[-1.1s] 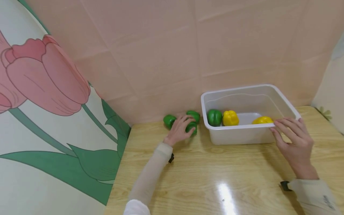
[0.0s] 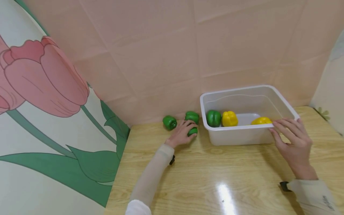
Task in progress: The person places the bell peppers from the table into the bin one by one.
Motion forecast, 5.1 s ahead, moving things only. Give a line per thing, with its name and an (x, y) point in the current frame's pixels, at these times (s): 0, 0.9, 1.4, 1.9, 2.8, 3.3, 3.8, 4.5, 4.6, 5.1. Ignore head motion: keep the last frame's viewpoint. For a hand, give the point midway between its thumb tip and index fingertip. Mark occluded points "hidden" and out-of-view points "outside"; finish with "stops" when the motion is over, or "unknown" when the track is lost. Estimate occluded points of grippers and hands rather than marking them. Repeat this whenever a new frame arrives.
green bell pepper: (191, 130) (190, 131) (189, 129) (188, 128) (187, 125) (185, 122) (183, 119) (183, 116) (183, 115) (184, 113)
left hand: (203, 130) (203, 131) (201, 130) (200, 129) (199, 125) (198, 122) (197, 120) (198, 115) stops

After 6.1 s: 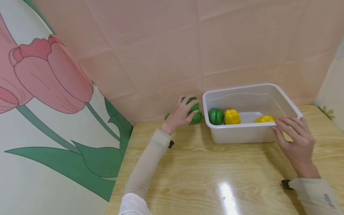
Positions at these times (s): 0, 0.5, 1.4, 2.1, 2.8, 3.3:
green bell pepper: (192, 106) (195, 104) (203, 103) (207, 102) (214, 96) (220, 94)
left hand: (206, 106) (209, 105) (218, 105) (222, 105) (229, 98) (235, 96)

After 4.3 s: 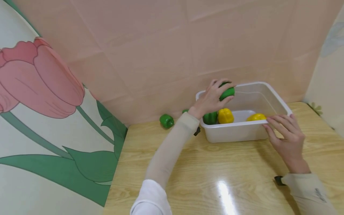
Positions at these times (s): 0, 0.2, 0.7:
green bell pepper: (226, 91) (229, 90) (234, 89)
left hand: (241, 91) (244, 91) (250, 90)

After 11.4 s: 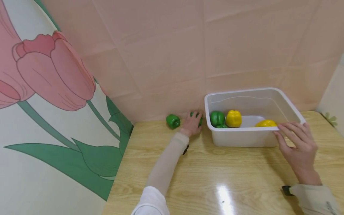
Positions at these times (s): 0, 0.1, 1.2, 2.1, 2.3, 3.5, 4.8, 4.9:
green bell pepper: (196, 119) (196, 119) (195, 120) (192, 117) (192, 117) (193, 116) (193, 110) (193, 109)
left hand: (208, 120) (208, 120) (208, 124) (206, 122) (206, 121) (207, 119) (207, 113) (208, 112)

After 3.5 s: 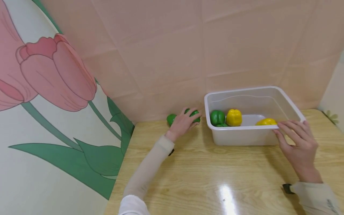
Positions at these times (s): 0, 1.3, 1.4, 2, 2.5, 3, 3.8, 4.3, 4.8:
green bell pepper: (193, 115) (192, 109) (192, 109) (193, 106) (196, 102) (200, 99) (206, 95) (212, 95) (215, 94)
left hand: (207, 119) (207, 112) (207, 112) (208, 109) (211, 105) (216, 101) (222, 100) (228, 99) (232, 98)

